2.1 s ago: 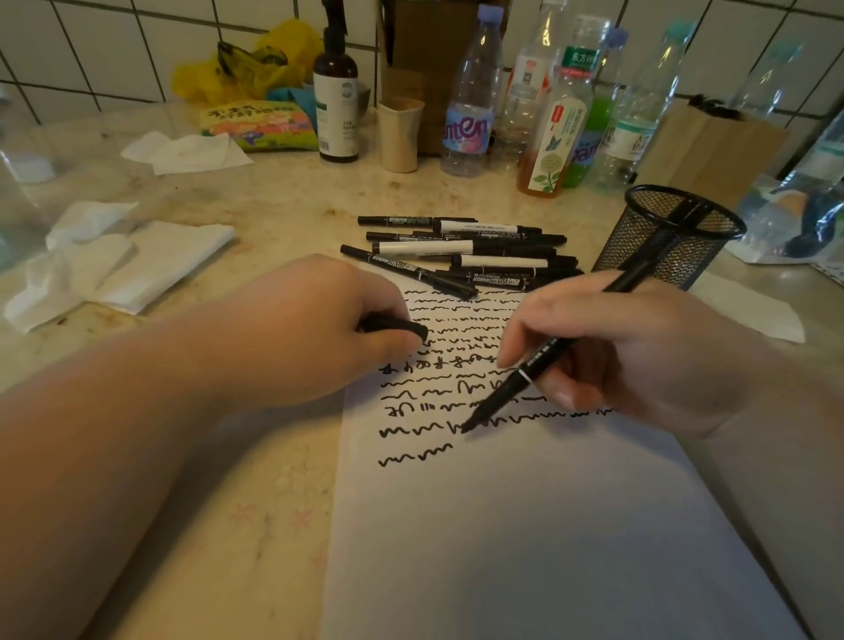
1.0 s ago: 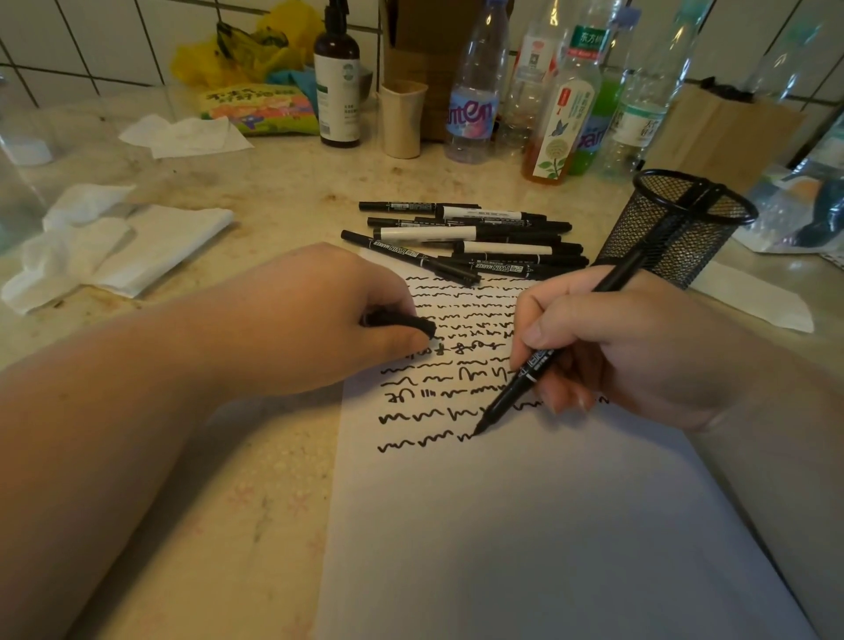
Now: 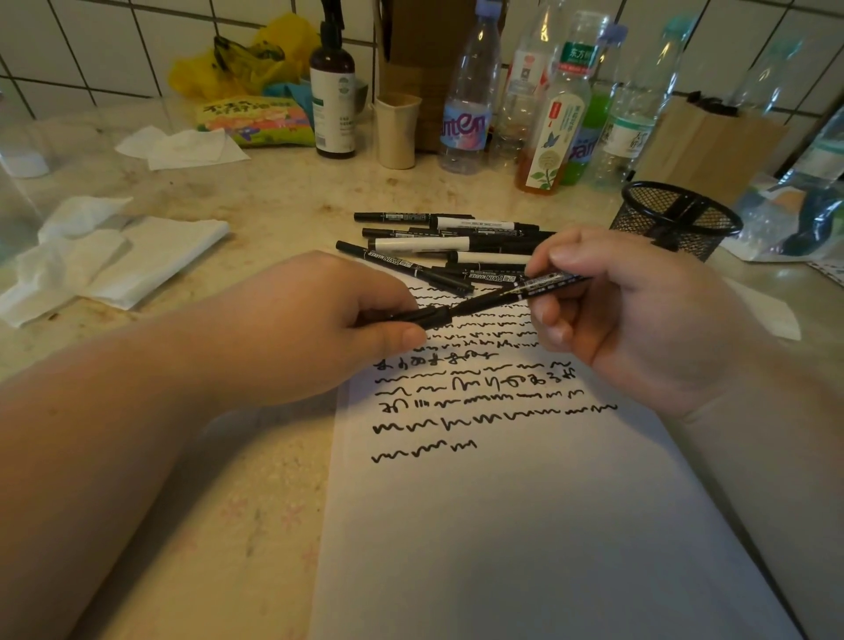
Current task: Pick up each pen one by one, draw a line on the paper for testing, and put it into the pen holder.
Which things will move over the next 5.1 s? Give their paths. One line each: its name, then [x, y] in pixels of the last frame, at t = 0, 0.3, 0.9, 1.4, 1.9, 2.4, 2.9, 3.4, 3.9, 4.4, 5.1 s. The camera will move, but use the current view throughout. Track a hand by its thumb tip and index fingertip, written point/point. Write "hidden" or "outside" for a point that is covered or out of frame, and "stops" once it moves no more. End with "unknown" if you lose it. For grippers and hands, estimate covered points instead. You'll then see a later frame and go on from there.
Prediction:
black marker pen: [554, 282] [502, 300] [492, 322] [495, 309] [736, 144] [734, 177] [667, 228] [667, 228] [667, 228] hidden hidden
black marker pen: [491, 276] [491, 276] [491, 276] [491, 276] [491, 276] [491, 276] [491, 276] [519, 285] [568, 272] [495, 309] [514, 355]
left hand: [433, 328]/[430, 328] [436, 322]/[429, 317] [443, 326]/[432, 323] [438, 307]/[434, 314] [454, 322]/[454, 318] [450, 326]/[446, 326] [442, 324]/[446, 326] [440, 327]/[442, 330] [463, 332]/[456, 332] [442, 334]/[446, 325] [454, 361]/[426, 363]
right hand: [544, 260]/[528, 275] [526, 301]/[497, 289] [490, 322]/[476, 319] [508, 294]/[481, 288] [745, 135]/[729, 103] [756, 142]/[756, 111] [526, 297]/[515, 255] [530, 313]/[530, 310] [499, 323]/[514, 326] [514, 327]/[486, 314] [494, 353]/[484, 377]

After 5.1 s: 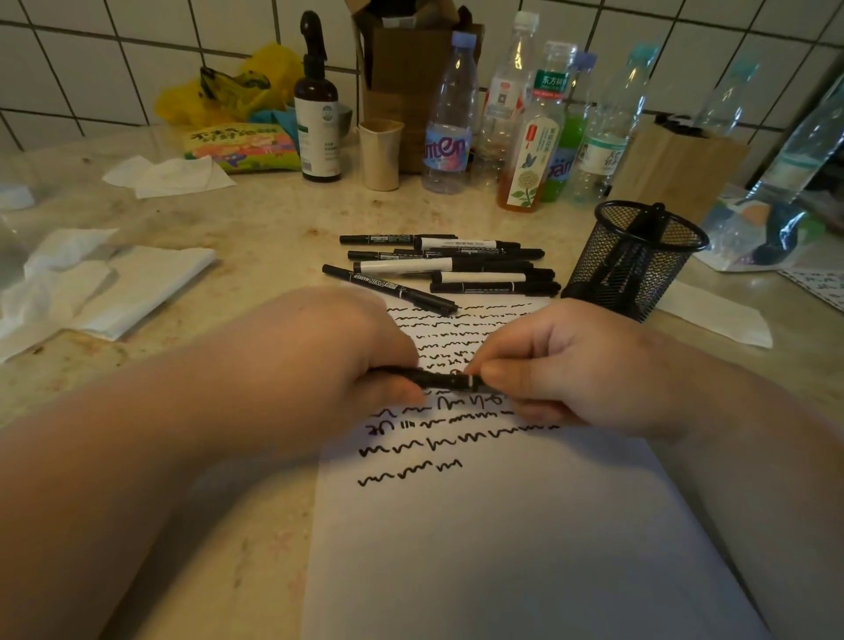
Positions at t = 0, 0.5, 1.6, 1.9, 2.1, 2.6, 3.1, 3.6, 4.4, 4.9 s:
black marker pen: [480, 384] [533, 284] [519, 363] [526, 357] [530, 355] [545, 292] [498, 318] [477, 350] [538, 262] [749, 189]
left hand: [436, 383]/[411, 384] [407, 330]/[390, 334] [426, 373]/[408, 364] [425, 372]/[413, 362] [431, 375]/[423, 362] [428, 369]/[426, 352] [420, 354]/[423, 342] [412, 349]/[409, 345] [435, 321]/[452, 291] [429, 329]/[442, 306]
right hand: [476, 372]/[467, 396] [537, 312]/[485, 287] [474, 365]/[487, 386] [483, 358]/[493, 378] [487, 355]/[500, 378] [532, 273]/[501, 299] [503, 312]/[475, 309] [481, 346]/[451, 344] [556, 251]/[511, 252] [781, 141]/[766, 139]

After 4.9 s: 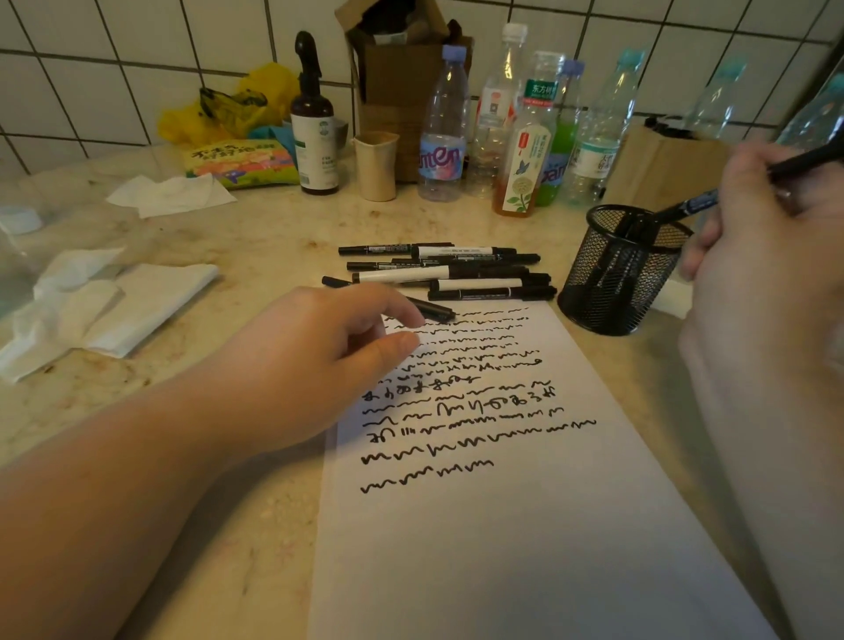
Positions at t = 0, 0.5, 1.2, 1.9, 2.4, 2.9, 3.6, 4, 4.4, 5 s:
black marker pen: [732, 191] [688, 216] [629, 250] [629, 250] hidden hidden hidden hidden hidden hidden
black marker pen: [393, 300] [393, 300] [441, 326] [492, 286] [486, 318] [460, 376] [513, 300] [533, 275] [530, 351] [519, 360]
white paper sheet with scribbles: [506, 480] [506, 480] [506, 480] [506, 480] [506, 480] [506, 480] [506, 480] [502, 480] [486, 480] [485, 472]
left hand: [425, 336]/[438, 313] [420, 342]/[435, 339] [422, 345]/[437, 340] [419, 351]/[431, 351] [437, 355]/[449, 343] [437, 380]/[436, 375] [408, 362]/[390, 364] [436, 403]/[367, 374] [421, 400]/[357, 381] [423, 394]/[369, 379]
right hand: [760, 144]/[745, 143] [599, 222]/[597, 179] [457, 343]/[478, 350] [499, 332]/[497, 329] [504, 300]/[472, 305] [452, 375]/[421, 370] [523, 293]/[483, 298] [509, 290]/[496, 289] [480, 337]/[493, 366] [479, 351]/[486, 380]

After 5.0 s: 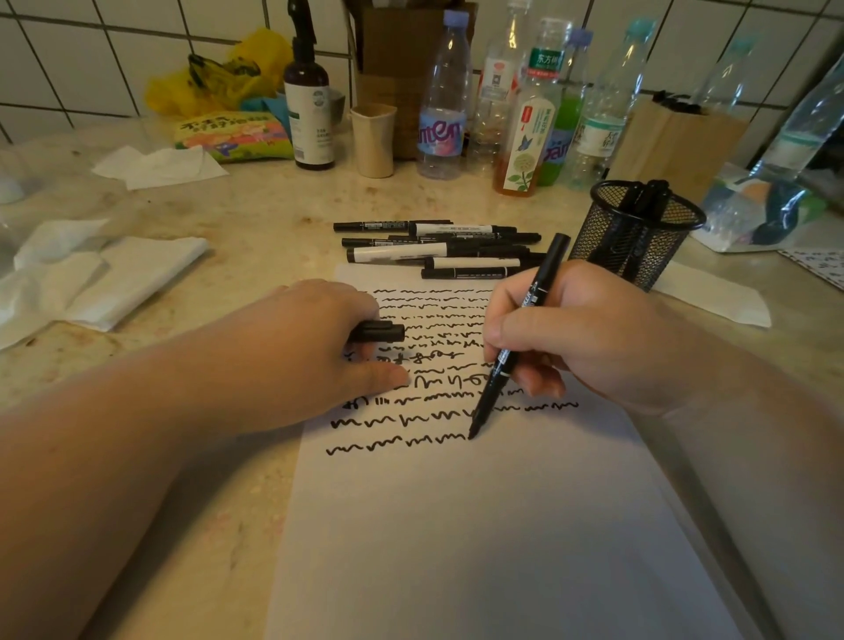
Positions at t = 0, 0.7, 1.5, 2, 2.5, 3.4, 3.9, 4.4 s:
black marker pen: [518, 337] [532, 322] [489, 303] [481, 316] [588, 190] [695, 211] stops
black marker pen: [472, 273] [472, 273] [472, 273] [472, 273] [472, 273] [472, 273] [501, 303] [522, 272]
white whiteboard marker: [480, 263] [480, 263] [480, 263] [480, 263] [480, 263] [480, 263] [479, 267] [504, 304]
left hand: [418, 372]/[363, 356] [409, 323]/[397, 350] [422, 327]/[427, 325] [416, 328]/[423, 339] [416, 289]/[424, 264] [423, 311]/[434, 294] [424, 316]/[434, 303] [440, 334]/[441, 331]
right hand: [477, 328]/[484, 358] [493, 310]/[502, 343] [491, 297]/[467, 295] [499, 291]/[456, 310] [583, 211]/[553, 199] [559, 218]/[550, 184] [510, 293]/[499, 262] [500, 271]/[507, 277]

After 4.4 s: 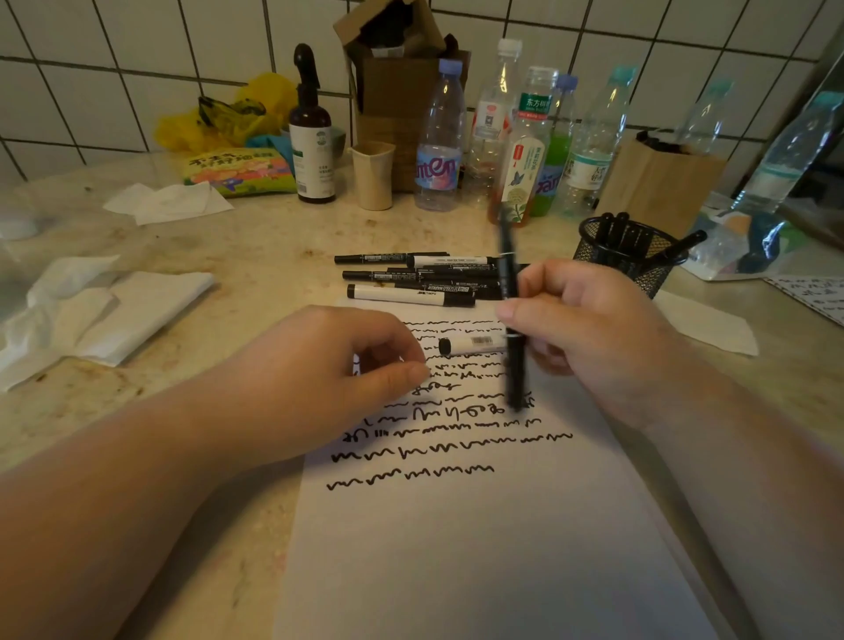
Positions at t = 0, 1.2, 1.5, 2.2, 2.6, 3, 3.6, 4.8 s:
black marker pen: [512, 314] [555, 390] [570, 370] [544, 371] [551, 368] [553, 337] [529, 312] [485, 298]
left hand: [437, 368]/[438, 364] [412, 339]/[387, 380] [410, 349]/[397, 375] [417, 384]/[391, 394] [418, 386]/[390, 395] [422, 387]/[417, 376] [419, 381]/[423, 367] [423, 333]/[439, 327]
right hand: [494, 306]/[500, 312] [536, 379]/[519, 410] [525, 351]/[543, 379] [498, 344]/[521, 381] [510, 346]/[533, 377] [512, 310]/[527, 344] [520, 285]/[503, 308] [511, 296]/[474, 286]

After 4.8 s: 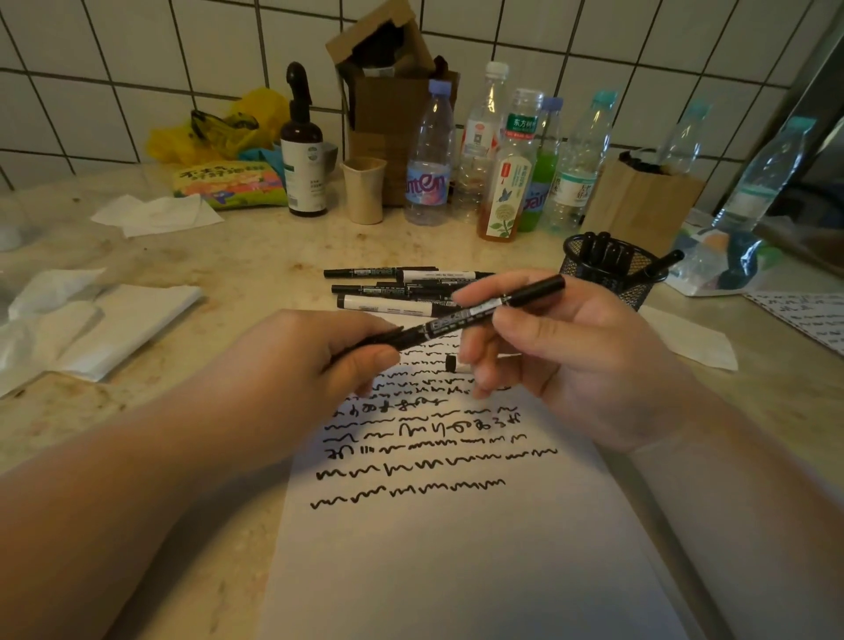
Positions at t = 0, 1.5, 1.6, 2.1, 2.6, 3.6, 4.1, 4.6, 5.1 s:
black marker pen: [468, 317] [636, 274] stops
white whiteboard marker: [467, 363] [498, 328] [491, 322] [496, 342] [587, 325] [531, 390] [538, 387] [522, 334] [471, 349]
left hand: [408, 351]/[424, 344] [421, 381]/[434, 353] [428, 391]/[445, 354] [433, 378]/[419, 383] [395, 375]/[399, 393] [405, 416]/[416, 393] [408, 412]/[415, 392] [402, 392]/[414, 370] [407, 389]/[414, 375]
right hand: [495, 315]/[459, 304] [491, 310]/[480, 301] [492, 316]/[489, 311] [468, 304]/[440, 335] [544, 318]/[557, 344] [490, 382]/[520, 411] [496, 383]/[532, 414] [483, 307]/[488, 340] [470, 330]/[455, 342]

